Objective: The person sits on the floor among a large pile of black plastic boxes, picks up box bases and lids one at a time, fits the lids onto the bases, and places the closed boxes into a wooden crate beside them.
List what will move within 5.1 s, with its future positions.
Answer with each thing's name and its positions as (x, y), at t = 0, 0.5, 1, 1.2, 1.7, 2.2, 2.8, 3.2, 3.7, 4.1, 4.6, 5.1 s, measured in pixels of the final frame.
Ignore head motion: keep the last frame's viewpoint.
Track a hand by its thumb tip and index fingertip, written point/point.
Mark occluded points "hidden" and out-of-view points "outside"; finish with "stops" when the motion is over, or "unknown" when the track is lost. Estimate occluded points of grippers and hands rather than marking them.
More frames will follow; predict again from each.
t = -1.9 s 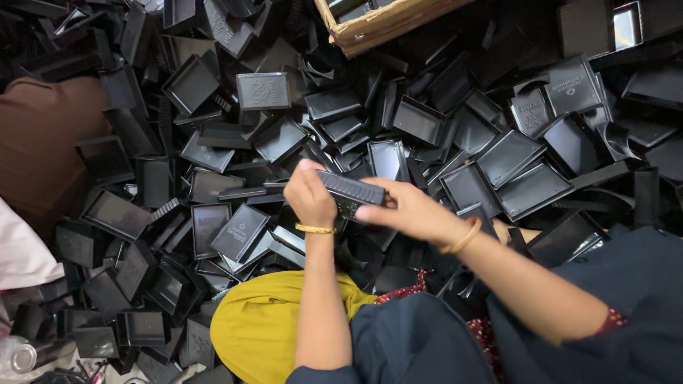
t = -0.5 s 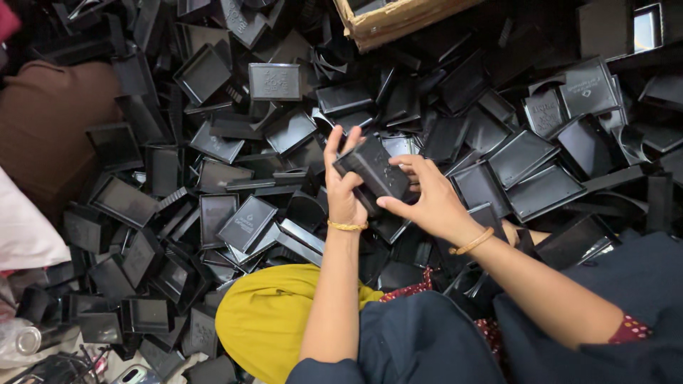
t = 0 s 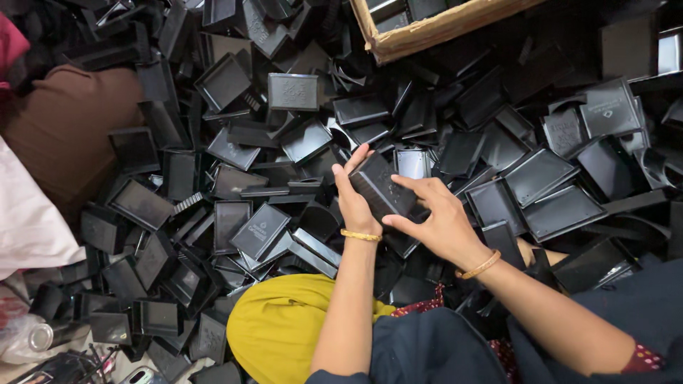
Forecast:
black plastic box base: (374, 192) (388, 201) hidden hidden hidden hidden hidden hidden hidden hidden hidden hidden
black plastic box base: hidden hidden hidden hidden hidden (440, 135) (366, 197) (361, 226) hidden hidden hidden hidden
black ribbed box lid: hidden hidden hidden hidden hidden (341, 198) (356, 202) (361, 218) hidden hidden hidden hidden
black ribbed box lid: hidden hidden hidden hidden hidden hidden hidden hidden hidden (384, 188) (355, 198) (375, 219)
black plastic box base: hidden hidden hidden hidden hidden hidden hidden hidden hidden (448, 169) (379, 178) (380, 220)
left hand: (334, 168)/(365, 149) (352, 159)/(355, 178) (239, 117)/(217, 97) (199, 118)/(176, 103) (291, 148)/(280, 133) (326, 201)/(296, 160) (321, 185)/(343, 163) (322, 187)/(332, 201) (365, 162)/(354, 164) (372, 219)/(365, 178) (323, 177)/(342, 164) (351, 193)/(382, 181)
right hand: (388, 221)/(394, 175) (412, 211)/(399, 195) (533, 4)/(504, 0) (453, 112)/(439, 104) (394, 184)/(406, 144) (455, 147)/(454, 150) (368, 229)/(371, 188) (374, 241)/(373, 218) (429, 118)/(423, 101) (451, 172)/(467, 145) (387, 214)/(400, 175) (376, 225)/(376, 194)

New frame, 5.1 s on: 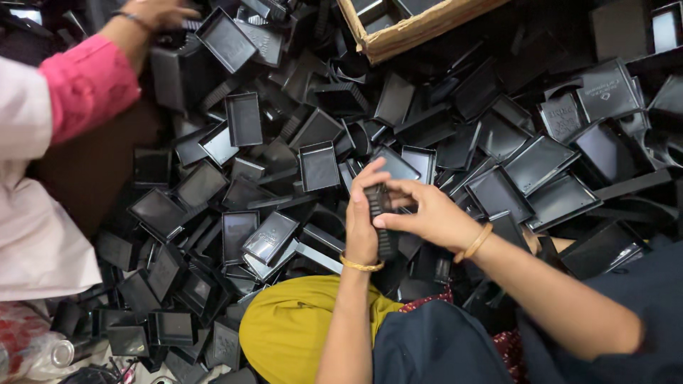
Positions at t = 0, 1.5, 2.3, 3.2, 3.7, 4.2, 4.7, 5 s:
black ribbed box lid: (379, 219) (362, 188) (370, 198) hidden hidden hidden hidden hidden
black plastic box base: (384, 219) (353, 193) (368, 207) hidden hidden hidden hidden hidden
black plastic box base: hidden hidden hidden (355, 180) (363, 184) (383, 190) (387, 23) hidden
black ribbed box lid: hidden hidden hidden (423, 116) (371, 179) (386, 181) (389, 19) hidden
left hand: (353, 194)/(384, 180) (326, 171)/(350, 148) (328, 166)/(339, 181) (351, 179)/(333, 146) (328, 165)/(343, 144) (358, 156)/(362, 159) (340, 112)/(334, 101) (363, 122)/(362, 83)
right hand: (381, 224)/(379, 193) (368, 226)/(370, 173) (381, 220)/(390, 194) (432, 132)/(439, 113) (369, 205)/(375, 163) (393, 180)/(381, 178) (424, 57)/(411, 52) (387, 168)/(399, 126)

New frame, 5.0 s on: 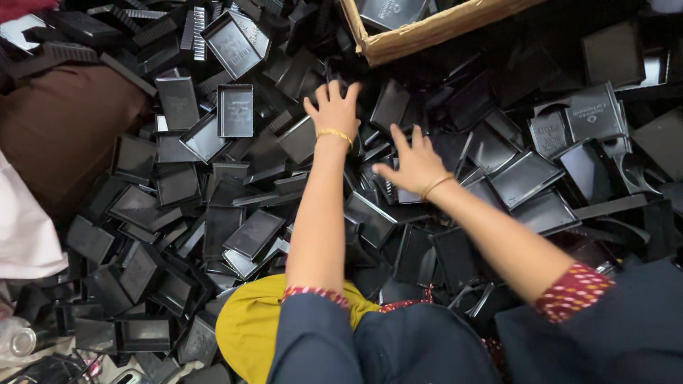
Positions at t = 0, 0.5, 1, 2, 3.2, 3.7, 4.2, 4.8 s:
black plastic box base: hidden (322, 162) (313, 173) (341, 73) hidden hidden hidden hidden
black ribbed box lid: hidden hidden (375, 114) (343, 64) hidden hidden hidden hidden
black plastic box base: hidden hidden hidden hidden (354, 177) (354, 193) (364, 34) hidden
black ribbed box lid: hidden hidden hidden hidden (367, 165) (357, 188) (367, 27) hidden
left hand: (355, 121)/(358, 83) (308, 150)/(294, 128) (263, 149)/(294, 134) (293, 127)/(290, 117) (324, 153)/(352, 139) (317, 149)/(345, 160) (327, 145)/(343, 151) (365, 171)/(360, 150)
right hand: (376, 169)/(392, 129) (401, 163)/(410, 151) (364, 137)/(386, 108) (381, 93)/(386, 88) (365, 192)/(390, 141) (368, 202)/(358, 189) (401, 49)/(416, 59) (451, 192)/(464, 140)

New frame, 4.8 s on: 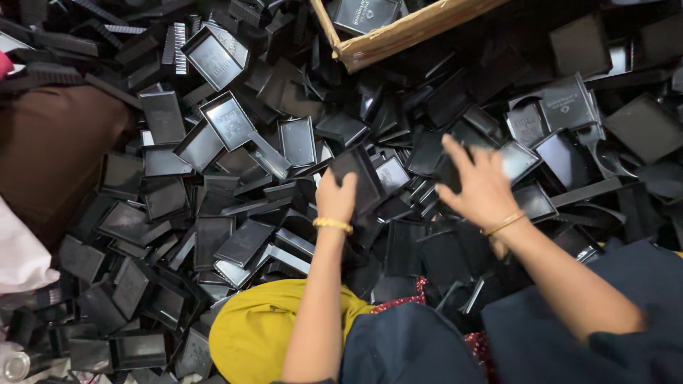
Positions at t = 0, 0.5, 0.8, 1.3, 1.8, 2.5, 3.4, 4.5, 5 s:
black plastic box base: (359, 179) (349, 193) (356, 191) (346, 209) hidden hidden hidden hidden hidden
black ribbed box lid: hidden (377, 181) (367, 186) (348, 201) hidden hidden hidden hidden hidden
black ribbed box lid: hidden hidden hidden hidden hidden hidden (337, 191) (373, 228) (380, 223)
black plastic box base: hidden hidden hidden hidden hidden hidden (394, 161) (394, 226) (388, 222)
left hand: (354, 175)/(348, 155) (314, 170)/(342, 153) (321, 172)/(345, 154) (298, 173)/(324, 184) (199, 89)/(198, 90) (211, 111)/(185, 75) (318, 223)/(306, 185) (340, 200)/(378, 187) (347, 200)/(375, 186)
right hand: (438, 190)/(447, 138) (376, 210)/(388, 185) (365, 218)/(374, 183) (371, 220)/(381, 202) (333, 108)/(329, 92) (258, 71)/(230, 43) (416, 199)/(393, 177) (394, 241)/(397, 189) (385, 247)/(387, 200)

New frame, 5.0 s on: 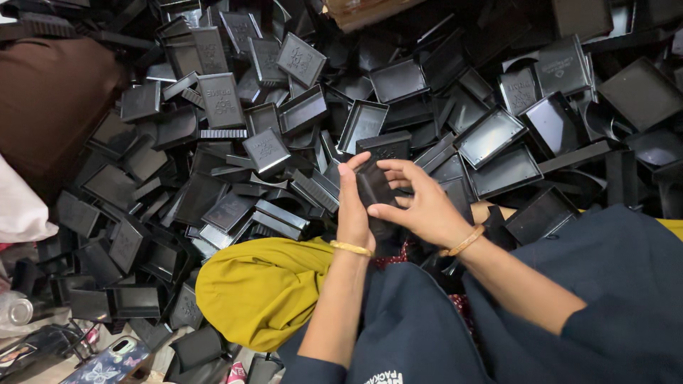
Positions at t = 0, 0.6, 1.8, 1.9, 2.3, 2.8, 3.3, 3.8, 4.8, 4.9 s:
black ribbed box lid: hidden hidden (365, 158) (367, 156) (373, 155) (386, 180) (372, 167) (362, 148) hidden hidden
black plastic box base: hidden hidden (396, 131) (387, 138) (385, 152) (391, 175) (378, 162) (365, 155) hidden hidden
black plastic box base: (398, 81) (398, 81) (398, 81) (398, 81) (398, 81) (398, 81) (398, 81) (398, 81) (400, 145) (392, 156)
left hand: (338, 166)/(368, 155) (332, 150)/(335, 168) (335, 133)/(353, 121) (337, 130)/(362, 116) (344, 130)/(368, 113) (338, 133)/(372, 140) (325, 130)/(362, 122) (313, 130)/(335, 134) (364, 140)/(363, 112) (346, 135)/(372, 121)
right hand: (374, 213)/(379, 168) (379, 206)/(384, 184) (390, 174)/(414, 145) (386, 173)/(405, 130) (385, 189)/(391, 136) (407, 201)/(381, 160) (395, 203)/(383, 153) (394, 146)/(409, 126) (419, 141)/(414, 125) (393, 156)/(399, 132)

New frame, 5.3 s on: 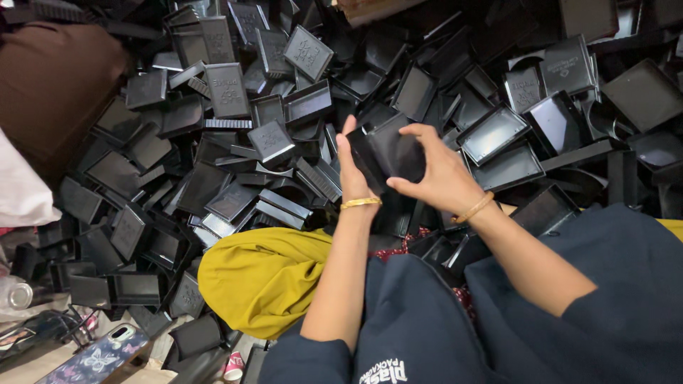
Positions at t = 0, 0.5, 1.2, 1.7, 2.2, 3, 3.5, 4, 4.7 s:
black ribbed box lid: (368, 160) (378, 164) (406, 32) hidden hidden hidden hidden hidden hidden
black plastic box base: (397, 149) (387, 161) (408, 28) hidden hidden hidden hidden hidden hidden
black plastic box base: hidden hidden hidden (320, 171) (362, 162) (375, 173) (365, 136) hidden hidden
black ribbed box lid: hidden hidden hidden (376, 134) (377, 152) (371, 173) (366, 129) hidden hidden
black plastic box base: hidden hidden hidden hidden hidden hidden hidden (331, 140) (356, 161)
black ribbed box lid: hidden hidden hidden hidden hidden hidden hidden (370, 142) (367, 156)
left hand: (337, 138)/(354, 118) (344, 138)/(368, 125) (306, 146)/(289, 146) (311, 169)/(303, 137) (328, 142)/(345, 122) (326, 136)/(362, 130) (322, 127)/(329, 134) (319, 133)/(306, 114) (334, 136)/(353, 116)
right hand: (391, 185)/(405, 131) (394, 186)/(389, 151) (457, 60)/(456, 37) (392, 155)/(363, 126) (376, 191)/(399, 158) (387, 198)/(379, 167) (382, 149)/(409, 149) (383, 167)/(351, 144) (371, 191)/(383, 154)

